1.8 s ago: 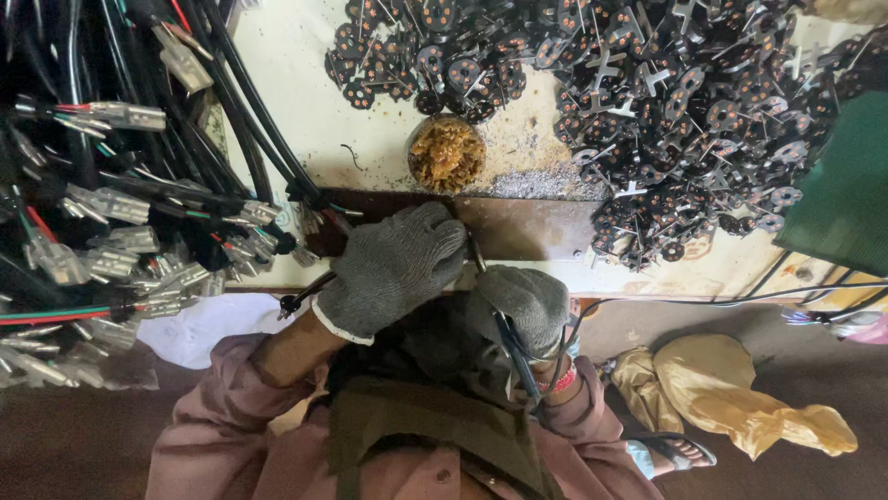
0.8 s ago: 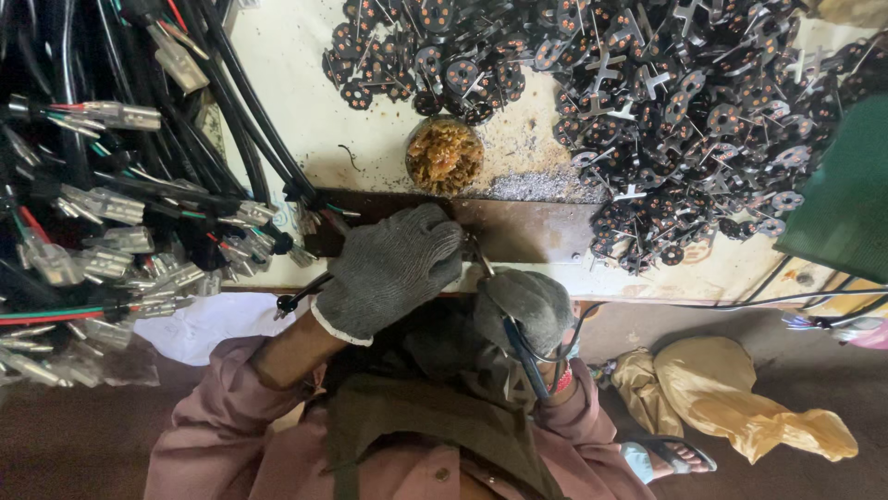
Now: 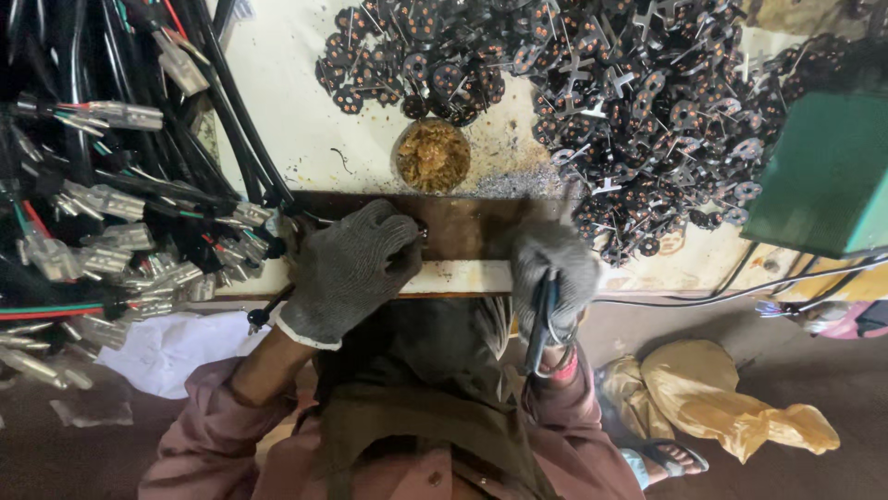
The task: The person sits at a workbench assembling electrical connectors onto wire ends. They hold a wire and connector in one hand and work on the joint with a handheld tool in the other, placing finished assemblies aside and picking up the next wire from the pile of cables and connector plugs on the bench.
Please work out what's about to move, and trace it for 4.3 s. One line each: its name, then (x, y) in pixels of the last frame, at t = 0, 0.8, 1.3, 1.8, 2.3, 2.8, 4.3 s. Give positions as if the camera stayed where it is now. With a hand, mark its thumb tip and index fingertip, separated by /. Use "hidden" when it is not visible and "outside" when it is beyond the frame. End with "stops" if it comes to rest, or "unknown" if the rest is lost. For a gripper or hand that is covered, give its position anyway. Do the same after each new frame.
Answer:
soldering iron: (547, 294) (564, 295) (556, 296) (564, 290) (529, 280) (478, 309) (556, 279)
black cable with colored wires: (280, 297) (281, 298) (282, 297) (280, 299) (282, 298) (283, 296) (501, 172)
left hand: (412, 237)/(405, 244) (412, 240)/(407, 235) (412, 241)/(407, 236) (414, 240)/(407, 236) (413, 239)/(408, 235) (413, 240)/(408, 239) (528, 274)/(524, 236)
right hand: (518, 236)/(523, 230) (532, 246)/(565, 240) (528, 239)/(562, 230) (524, 242)/(553, 234) (492, 233)/(516, 220) (480, 272)/(477, 244) (526, 253)/(558, 238)

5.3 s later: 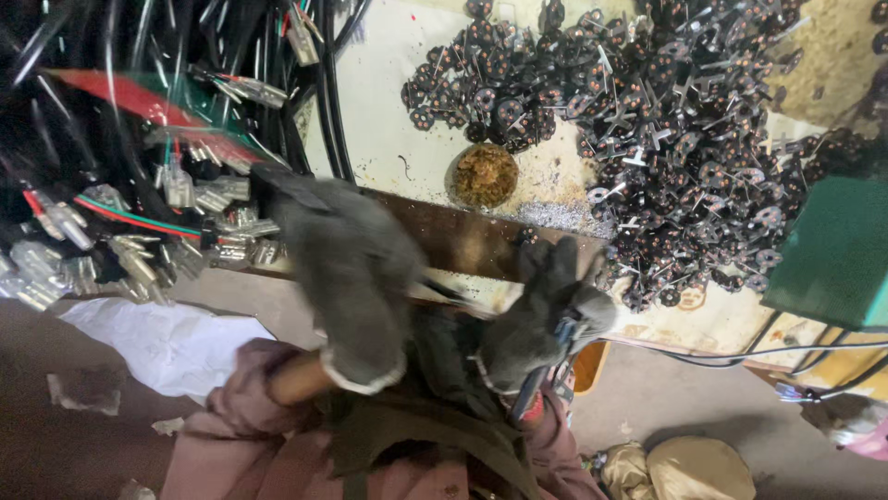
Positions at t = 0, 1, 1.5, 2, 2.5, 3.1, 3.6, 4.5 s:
soldering iron: (563, 333) (549, 322) (543, 343) (552, 338) (548, 332) (544, 329) (547, 324) (536, 310)
black cable with colored wires: (340, 229) (424, 289) (430, 286) (433, 285) (430, 291) (434, 291) (431, 295) (334, 244)
small black connector disc: hidden (527, 238) (527, 238) (527, 238) (527, 238) (527, 238) (527, 238) (508, 256)
left hand: (380, 204)/(402, 187) (466, 305)/(469, 276) (456, 303)/(470, 283) (463, 311)/(474, 281) (465, 305)/(468, 285) (464, 297)/(466, 272) (465, 308)/(468, 293) (464, 194)/(451, 182)
right hand: (565, 337)/(577, 298) (482, 306)/(498, 283) (570, 368)/(549, 295) (545, 378)/(534, 327) (488, 306)/(509, 287) (495, 296)/(508, 268) (488, 306)/(537, 271) (498, 269)/(525, 252)

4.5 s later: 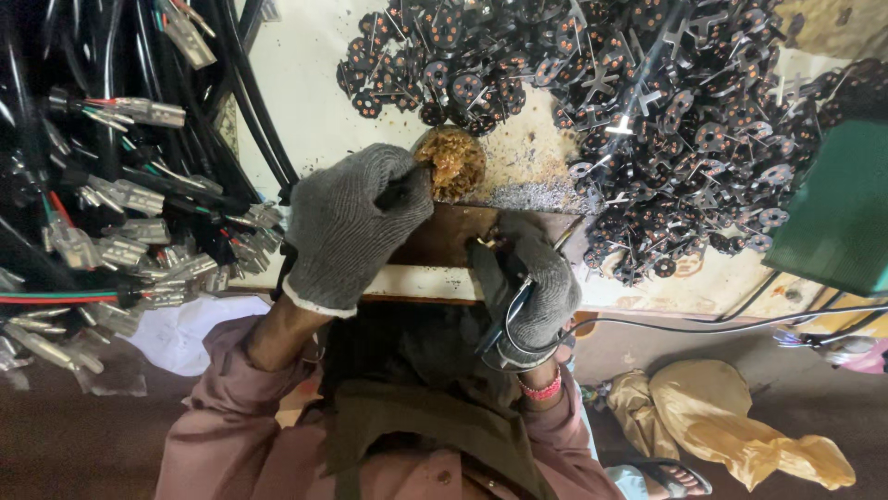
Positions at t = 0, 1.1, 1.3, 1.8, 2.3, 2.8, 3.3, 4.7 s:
soldering iron: (522, 294) (514, 325) (511, 321) (501, 329) (506, 325) (504, 325) (499, 325) (506, 322)
black cable with colored wires: (289, 261) (317, 283) (315, 282) (328, 274) (325, 274) stops
small black connector disc: (488, 239) (459, 230) stops
left hand: (427, 185)/(412, 173) (450, 252)/(441, 241) (451, 252)/(440, 244) (457, 258)/(443, 259) (459, 261)/(443, 254) (459, 268)/(442, 252) (458, 255)/(442, 254) (462, 254)/(440, 254)
right hand: (479, 253)/(505, 234) (485, 299)/(494, 282) (486, 296)/(490, 285) (475, 305)/(486, 290) (480, 295)/(486, 286) (476, 303)/(487, 294) (496, 296)/(487, 288) (481, 301)/(489, 290)

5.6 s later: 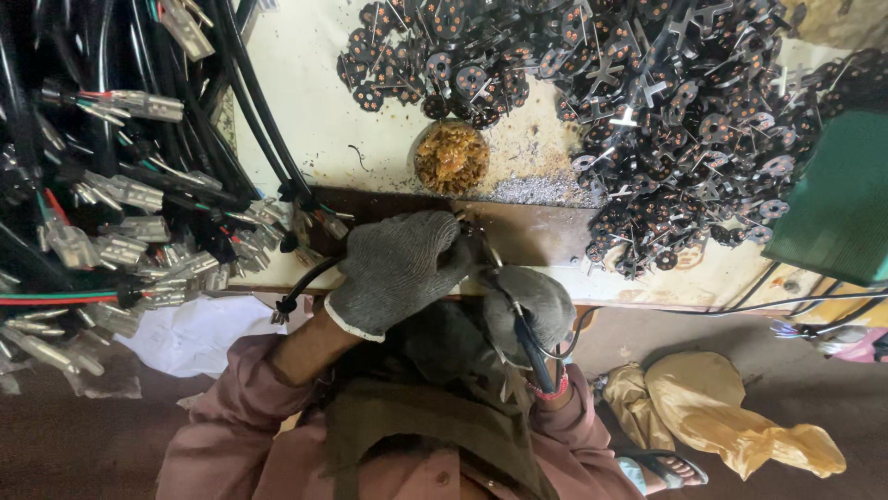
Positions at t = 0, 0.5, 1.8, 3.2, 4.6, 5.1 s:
soldering iron: (520, 317) (555, 328) (481, 320) (530, 300) (517, 305) (519, 297)
black cable with colored wires: (325, 265) (324, 265) (338, 286) (402, 283) (384, 267) (351, 282)
small black connector disc: (465, 226) (464, 227) (466, 230) (451, 227) (422, 211) (464, 236)
left hand: (464, 245)/(444, 248) (462, 245)/(440, 250) (465, 242)/(450, 237) (445, 284)/(446, 271) (430, 261)/(424, 251) (445, 261)/(453, 242)
right hand: (497, 288)/(503, 274) (548, 287)/(549, 276) (446, 298)/(472, 287) (478, 279)/(521, 255) (477, 262)/(485, 266) (478, 251)/(498, 237)

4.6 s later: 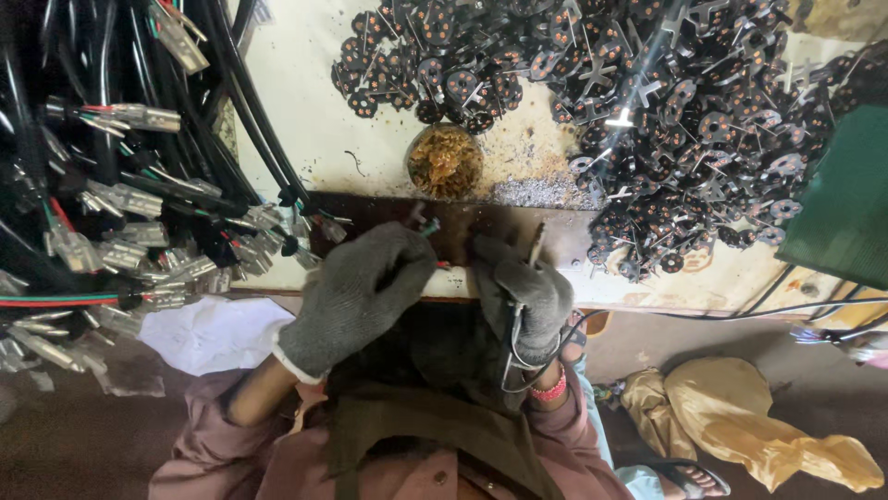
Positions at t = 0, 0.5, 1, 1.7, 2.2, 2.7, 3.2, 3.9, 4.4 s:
soldering iron: (519, 308) (517, 300) (508, 294) (534, 328) (522, 330) (523, 332) (528, 330) (512, 328) (520, 325)
black cable with colored wires: (382, 271) (349, 285) (326, 290) (315, 288) (318, 286) (326, 291) stops
small black connector disc: (419, 215) (462, 240) (463, 245) hidden hidden hidden hidden hidden hidden
left hand: (427, 265)/(422, 255) (443, 264)/(451, 246) (453, 259)/(448, 248) (451, 259)/(443, 241) (455, 257)/(446, 245) (457, 269)/(449, 253) stops
right hand: (479, 265)/(486, 269) (477, 254)/(495, 241) (464, 265)/(483, 241) (494, 285)/(517, 260) (507, 312)/(511, 289) (523, 304)/(514, 286) (532, 306)/(525, 282) (486, 311)/(494, 293) (505, 314)/(508, 298)

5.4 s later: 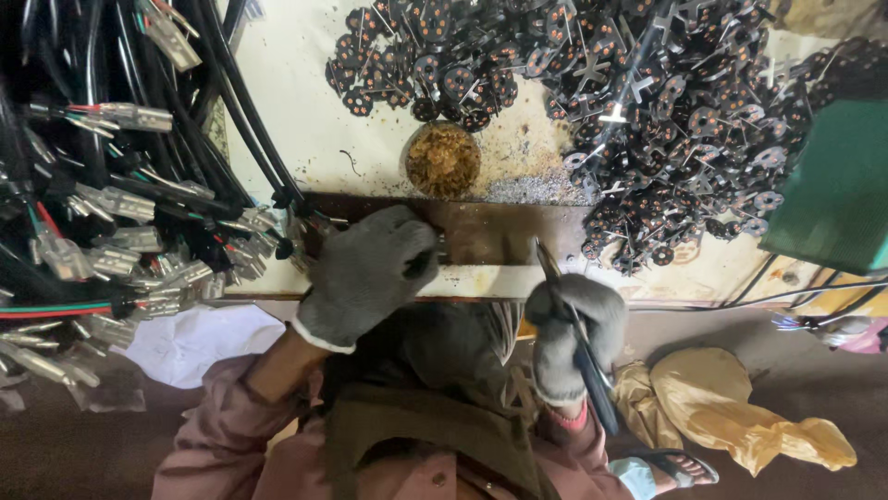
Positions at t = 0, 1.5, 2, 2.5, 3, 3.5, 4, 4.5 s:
soldering iron: (574, 326) (479, 295) (536, 313) (558, 286) (543, 289) (533, 282) (584, 305) (515, 307)
black cable with colored wires: (333, 278) (353, 254) (386, 269) (387, 292) hidden hidden hidden hidden
black cable with colored wires: (250, 129) (250, 129) (250, 129) (250, 129) (323, 201) (386, 263) (442, 317) (370, 298)
left hand: (431, 251)/(424, 244) (413, 244)/(408, 237) (454, 259)/(447, 249) (410, 290)/(416, 253) (388, 185)/(336, 126) (350, 266)/(335, 210) (422, 326)/(418, 310) (425, 292)/(429, 273)
right hand: (552, 315)/(556, 290) (481, 266)/(481, 250) (523, 273)/(518, 256) (530, 248)/(561, 242) (521, 240)/(532, 221) (521, 249)/(526, 234) (532, 258)/(508, 244) (473, 283)/(499, 260)

